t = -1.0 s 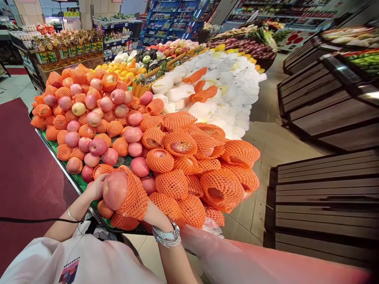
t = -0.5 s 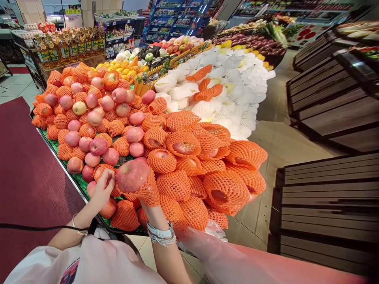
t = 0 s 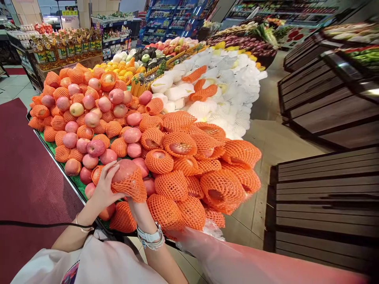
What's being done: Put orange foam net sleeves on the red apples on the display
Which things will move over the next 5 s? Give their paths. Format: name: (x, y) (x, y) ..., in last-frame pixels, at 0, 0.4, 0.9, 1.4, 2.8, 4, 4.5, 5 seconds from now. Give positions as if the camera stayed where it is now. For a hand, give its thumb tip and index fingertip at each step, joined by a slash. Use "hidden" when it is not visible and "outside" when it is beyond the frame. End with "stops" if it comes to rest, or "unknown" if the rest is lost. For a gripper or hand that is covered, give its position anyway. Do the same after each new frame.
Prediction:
red apple: (126, 177) (113, 177) (115, 180) (114, 181) (104, 183) (112, 123) (112, 127) (113, 133)
orange foam net sleeve: (130, 185) (117, 179) (117, 180) (116, 181) (104, 180) (114, 123) (113, 128) (113, 132)
left hand: (129, 193)/(118, 165) (98, 181)/(98, 163) (98, 186)/(99, 171) (105, 190)/(98, 170) (84, 172)/(95, 170) (117, 130)/(108, 114) (110, 135)/(119, 123) (116, 143)/(120, 131)

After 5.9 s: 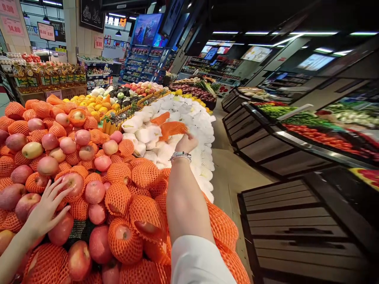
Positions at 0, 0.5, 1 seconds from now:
orange foam net sleeve: (173, 129) (84, 176) outside
left hand: (65, 204)/(74, 189) (62, 196)/(70, 189) (13, 273)/(24, 253)
right hand: (177, 130)/(175, 131) (107, 160)/(103, 163) outside

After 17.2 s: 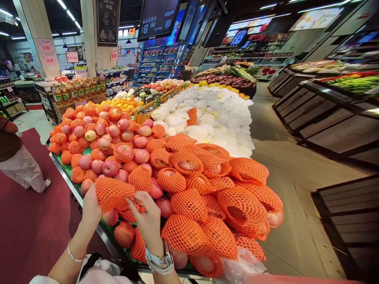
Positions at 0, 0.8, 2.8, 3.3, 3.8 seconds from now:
orange foam net sleeve: (115, 194) (109, 201) (154, 195) (157, 200) (159, 202)
left hand: (106, 194)/(103, 185) (102, 203)/(103, 192) (172, 229)/(167, 200) (166, 226)/(165, 200) (144, 182)/(149, 174)
right hand: (129, 197)/(129, 201) (127, 208)/(120, 202) unknown

